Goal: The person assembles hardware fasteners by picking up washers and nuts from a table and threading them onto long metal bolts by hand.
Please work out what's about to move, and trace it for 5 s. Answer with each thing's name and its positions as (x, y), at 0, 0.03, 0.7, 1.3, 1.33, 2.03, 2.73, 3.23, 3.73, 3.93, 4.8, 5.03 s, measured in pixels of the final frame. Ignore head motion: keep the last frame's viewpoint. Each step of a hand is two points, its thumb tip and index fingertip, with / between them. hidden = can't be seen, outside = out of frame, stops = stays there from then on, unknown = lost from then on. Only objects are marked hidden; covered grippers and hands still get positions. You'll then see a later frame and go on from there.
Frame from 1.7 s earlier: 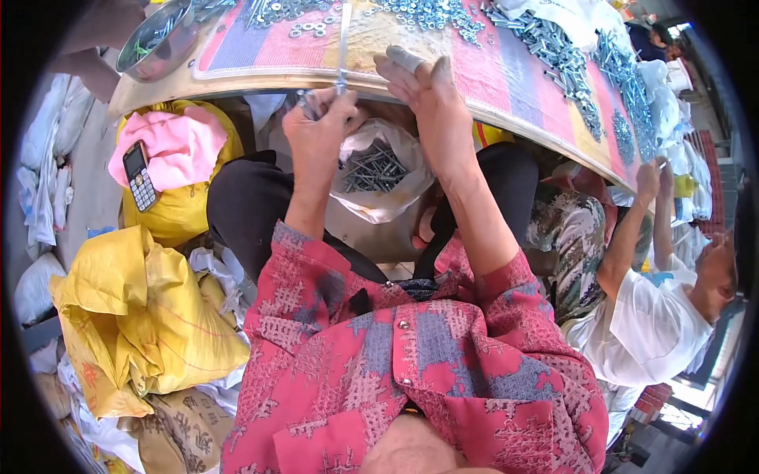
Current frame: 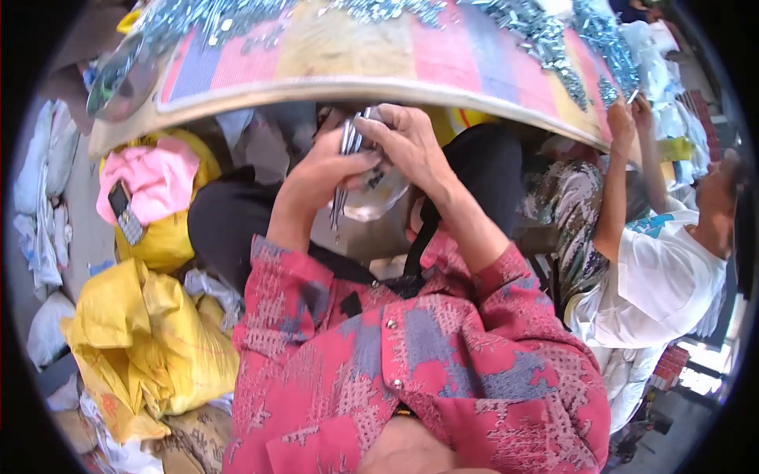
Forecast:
long metal bolt: (359, 133) (364, 130) (391, 112) (380, 103) (378, 111) (280, 82) (338, 97) (334, 89) (353, 90) (357, 89) (352, 83) (352, 84)
bunch of long metal bolts: (342, 172) (340, 174) (346, 173) (335, 162) (335, 164) (282, 154) (315, 160) (313, 157) (325, 160) (331, 162) (327, 158) (327, 156)
flat metal washer: hidden hidden hidden hidden hidden (282, 12) (347, 48) (333, 109) (349, 113) (353, 116) (348, 109) (347, 108)
small lock washer: hidden hidden hidden hidden hidden hidden hidden hidden (365, 44) (366, 42) (348, 105) (348, 104)
small metal nut: hidden hidden hidden hidden hidden hidden hidden hidden hidden hidden (452, 5) (398, 33)
left hand: (379, 151)/(382, 141) (378, 149)/(385, 144) (373, 146)/(381, 159) (362, 133)/(371, 146) (364, 134)/(373, 147) (294, 108)/(303, 104) (339, 120)/(351, 119) (337, 115)/(347, 117) (356, 124)/(365, 125) (354, 124)/(367, 129) (348, 122)/(347, 123) (351, 119)/(350, 121)
right hand: (366, 117)/(373, 131) (378, 104)/(381, 121) (498, 20)/(508, 23) (425, 40)/(417, 54) (412, 47)/(406, 60) (281, 21)/(289, 19) (349, 43)/(346, 49) (364, 18)/(375, 13) (369, 43)/(367, 61) (374, 38)/(368, 55) (434, 12)/(438, 10) (397, 38)/(403, 32)

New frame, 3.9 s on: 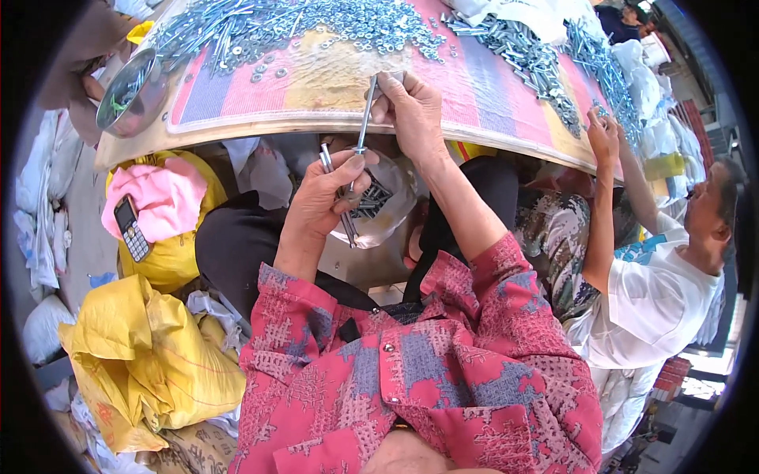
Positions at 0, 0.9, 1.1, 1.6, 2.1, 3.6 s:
long metal bolt: (364, 124) (359, 118) (359, 118) (365, 124) (343, 111) (363, 115)
bunch of long metal bolts: (338, 194) (333, 189) (333, 187) (329, 192) (319, 179) (311, 170)
flat metal washer: (359, 150) (354, 142) (354, 142) (356, 151) (339, 143) hidden
small lock washer: (374, 78) (355, 139) (355, 138) (357, 147) (338, 140) hidden
small metal nut: hidden (455, 39) (403, 68) (380, 80) (340, 128) hidden
left hand: (361, 159)/(373, 163) (355, 156)/(353, 157) (358, 153)/(356, 155) (361, 163)/(359, 163) (347, 151)/(344, 153) (345, 167)/(347, 161)
right hand: (382, 75)/(376, 91) (437, 46)/(441, 44) (402, 73)/(408, 67) (383, 78)/(385, 85) (357, 95)/(340, 106) (345, 137)/(333, 136)

